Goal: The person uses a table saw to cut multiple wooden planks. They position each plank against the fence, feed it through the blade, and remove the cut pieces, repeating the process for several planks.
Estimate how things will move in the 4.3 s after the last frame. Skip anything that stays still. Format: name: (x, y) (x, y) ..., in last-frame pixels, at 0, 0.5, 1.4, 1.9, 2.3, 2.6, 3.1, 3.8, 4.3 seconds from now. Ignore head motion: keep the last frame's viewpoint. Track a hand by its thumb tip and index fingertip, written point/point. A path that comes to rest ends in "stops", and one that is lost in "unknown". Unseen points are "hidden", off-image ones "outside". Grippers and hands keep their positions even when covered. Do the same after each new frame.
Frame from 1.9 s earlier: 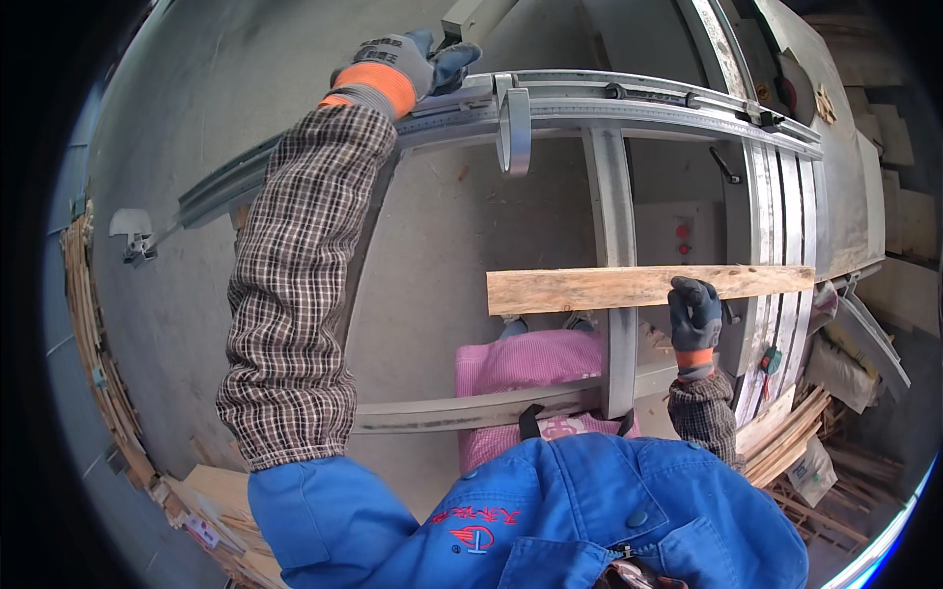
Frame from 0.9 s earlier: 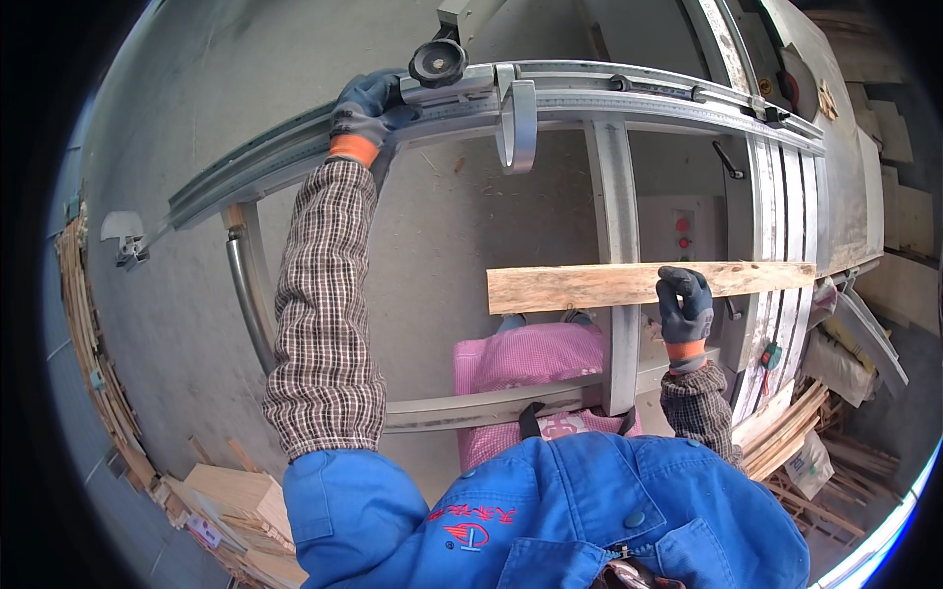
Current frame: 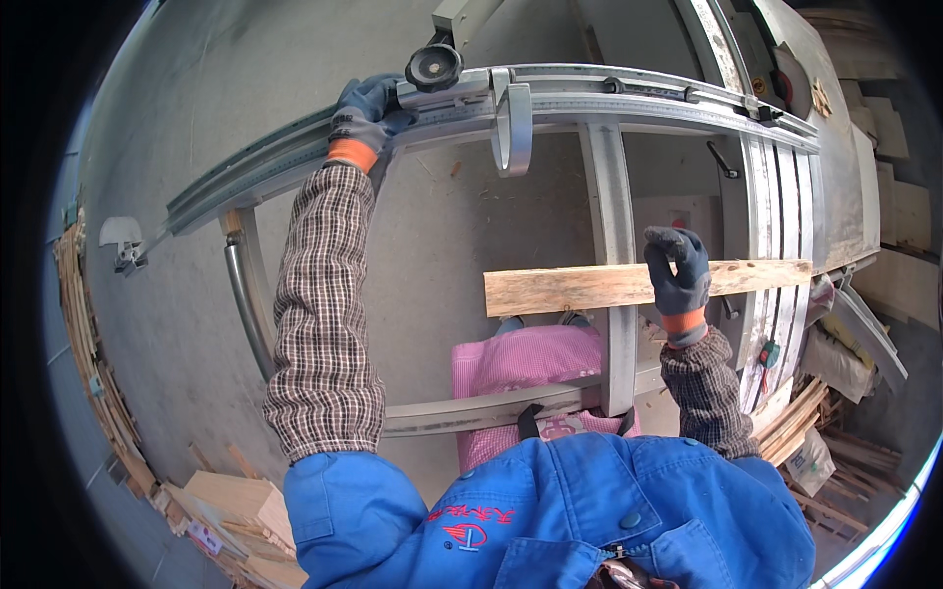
left hand: (399, 116)/(402, 85) (400, 118)/(406, 84) (402, 117)/(405, 87) (403, 116)/(405, 90) (406, 116)/(406, 92) (407, 117)/(406, 93) (409, 115)/(407, 89) (414, 120)/(408, 94) (427, 124)/(427, 95)
right hand: (655, 250)/(655, 235) (626, 228)/(625, 214) (630, 233)/(630, 219) unknown

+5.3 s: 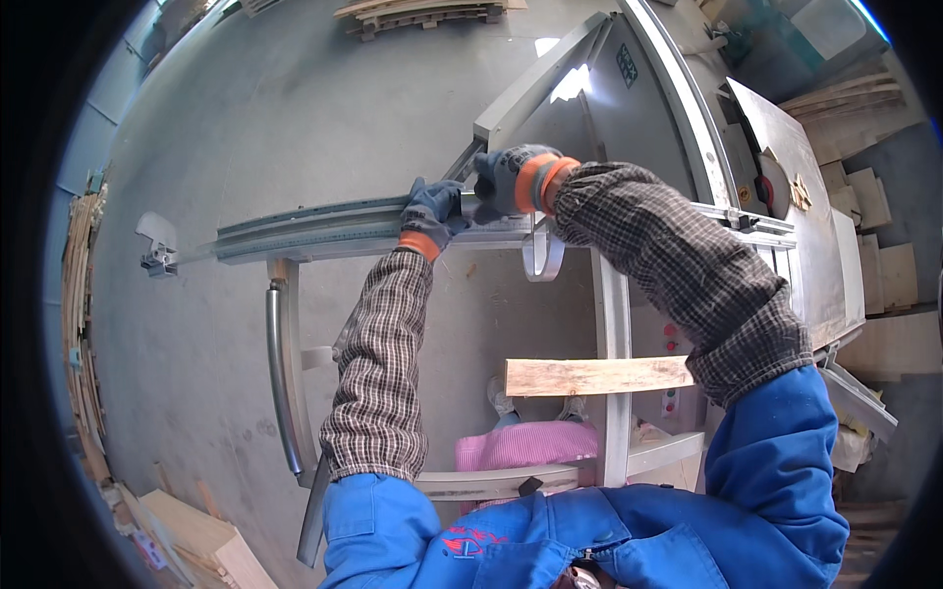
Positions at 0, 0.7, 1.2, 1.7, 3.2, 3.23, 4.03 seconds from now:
right hand: (485, 213)/(487, 179) (474, 199)/(489, 176) (486, 205)/(491, 176) (484, 202)/(493, 181) (479, 203)/(480, 183) (479, 203)/(480, 184) (477, 203)/(468, 182)

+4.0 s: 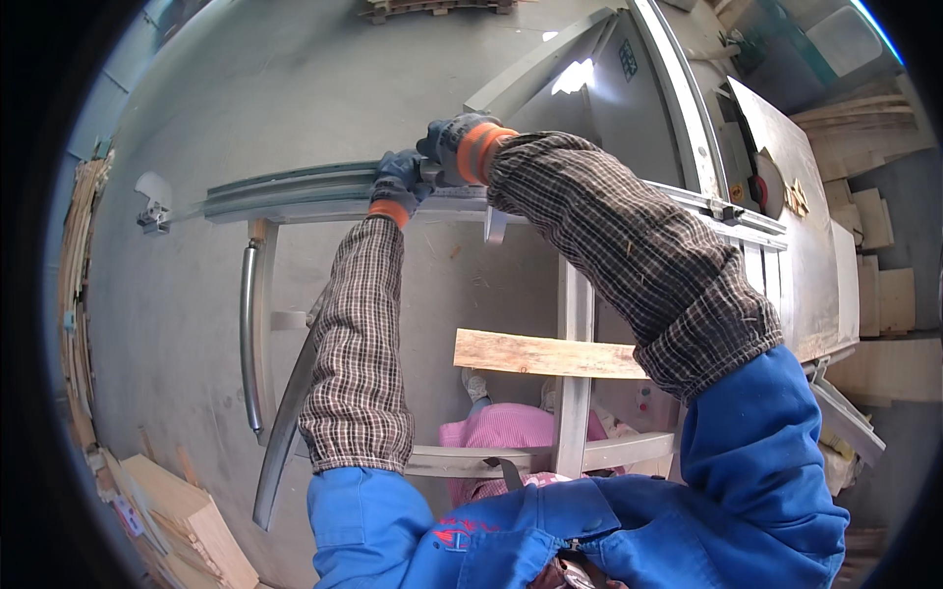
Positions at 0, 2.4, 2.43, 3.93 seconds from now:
short pale wooden plank: (611, 361) (701, 263) (701, 258) (715, 248)
sliding saw table with crosscut fence: (751, 272) (710, 302) (710, 298) (689, 299)
left hand: (426, 186)/(429, 169) (650, 270)/(667, 237) (650, 267)/(667, 233) (653, 252)/(673, 197)
right hand: (440, 173)/(435, 153) (743, 287)/(732, 291) (741, 282)/(730, 287) (736, 252)/(726, 262)

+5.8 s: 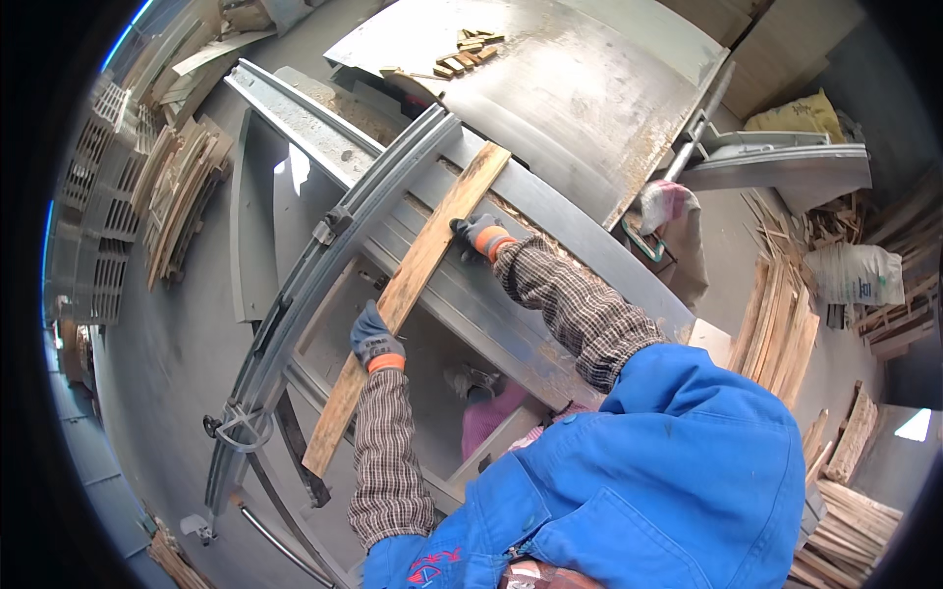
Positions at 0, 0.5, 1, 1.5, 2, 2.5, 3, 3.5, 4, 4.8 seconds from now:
short pale wooden plank: (405, 287) (445, 335) (446, 335) (433, 347) (446, 363) (465, 408) (475, 427) stops
dark brown wooden plank: hidden hidden hidden hidden (809, 276) (571, 103) (405, 282) (442, 338) (434, 315) (350, 279)
long pale wooden plank: hidden hidden hidden hidden hidden hidden (421, 277) (464, 328) (476, 333) (476, 333)
knotty orange-brown wooden plank: hidden hidden hidden hidden hidden hidden (423, 292) (464, 344) (476, 355) (476, 355)
long smooth wooden plank: hidden hidden hidden hidden hidden hidden (425, 301) (462, 357) (470, 356) hidden
left hand: (384, 331)/(364, 297) (415, 396)/(394, 360) (413, 396)/(393, 362) (414, 401)/(392, 366) (423, 411)/(404, 374) (462, 435)/(433, 408) (437, 421)/(394, 413) (437, 380)/(397, 352) (401, 383)/(372, 349) (325, 353)/(304, 328)
right hand: (450, 219)/(455, 233) (697, 332)/(719, 325) (726, 384)/(758, 378) (737, 373)/(766, 367) (833, 185)/(825, 167) outside (509, 187)/(500, 190) (515, 273)/(515, 284) (501, 280)/(476, 243) (399, 227)/(382, 216)

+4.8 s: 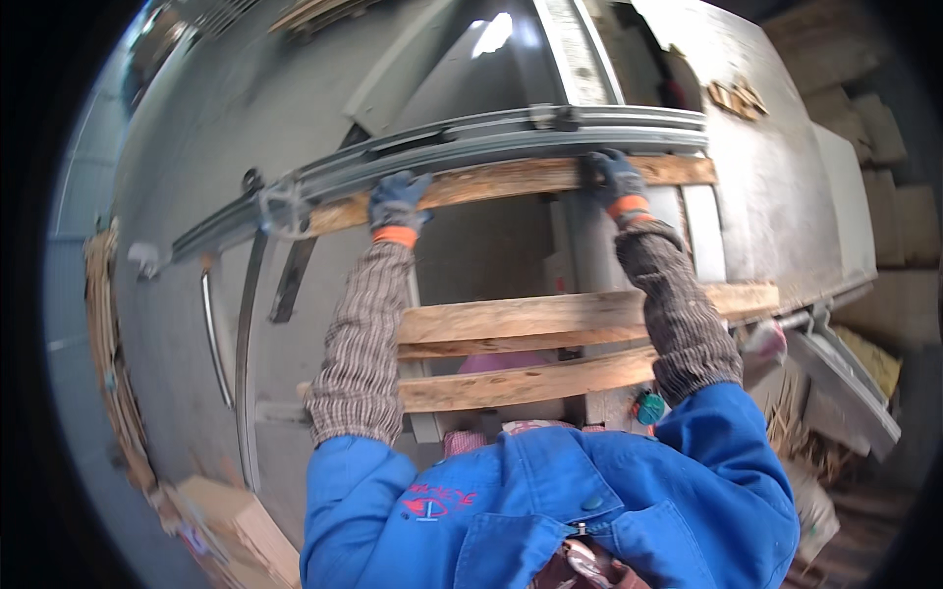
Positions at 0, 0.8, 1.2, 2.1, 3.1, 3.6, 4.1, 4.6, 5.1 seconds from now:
dark brown wooden plank: (508, 178) (504, 176) (510, 178) (538, 171) (539, 170) hidden hidden hidden hidden
long pale wooden plank: (553, 315) (553, 315) (553, 315) (553, 315) (553, 200) (525, 175) (553, 166) (541, 163) (541, 163)
knotty orange-brown wooden plank: (545, 339) (545, 339) (545, 339) (545, 339) (545, 339) (545, 339) (545, 339) (566, 321) (540, 180)
left hand: (422, 219)/(423, 181) (430, 212)/(429, 185) (407, 223)/(406, 194) (488, 191)/(492, 129) (518, 227)/(530, 178) (457, 206)/(458, 166) (453, 202)/(448, 163) (501, 358)/(513, 304) (480, 213)/(491, 171)
right hand: (588, 177)/(583, 156) (594, 177)/(592, 170) (609, 185)/(617, 184) (638, 164)/(633, 172) (646, 230)/(640, 183) (586, 185)/(577, 153) (584, 232)/(590, 201) (646, 325)/(631, 291) (636, 206)/(620, 169)

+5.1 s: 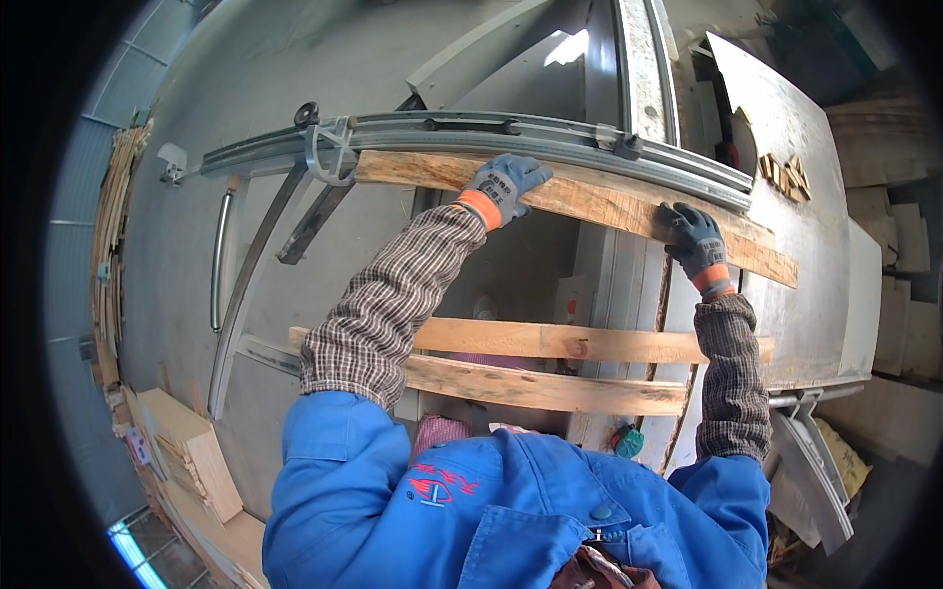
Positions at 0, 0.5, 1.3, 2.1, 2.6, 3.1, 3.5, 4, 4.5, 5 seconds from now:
sliding saw table with crosscut fence: (663, 294) (663, 294) (663, 286) (652, 281) (670, 286) (665, 294) (660, 296) (652, 327) (639, 317) (639, 317)
dark brown wooden plank: hidden hidden hidden hidden hidden hidden hidden hidden (561, 242) (551, 282)
long pale wooden plank: (597, 180) hidden hidden hidden hidden hidden hidden hidden (573, 244) (558, 284)
knotty orange-brown wooden plank: (589, 197) (574, 186) (601, 187) (585, 173) (585, 175) (575, 175) (566, 168) (573, 178) (553, 221) (546, 258)
small stack of wood offcuts: hidden hidden hidden (793, 263) (793, 263) (784, 304) (799, 340) (759, 448) hidden hidden
left hand: (525, 209)/(548, 173) (499, 193)/(520, 160) (550, 204)/(569, 137) (547, 191)/(568, 130) (549, 194)/(573, 132) (544, 192)/(571, 134) (530, 164)/(565, 132) (530, 172)/(551, 154) (500, 243)/(528, 204) (508, 279)/(530, 247)
right hand: (671, 250)/(668, 211) (668, 218)/(673, 215) (692, 203)/(675, 213) (684, 196)/(674, 205) (783, 265)/(789, 241) (774, 301)/(769, 276) (778, 346)/(789, 342) (736, 450)/(740, 453) (712, 456)/(726, 451) (605, 437)/(632, 414)

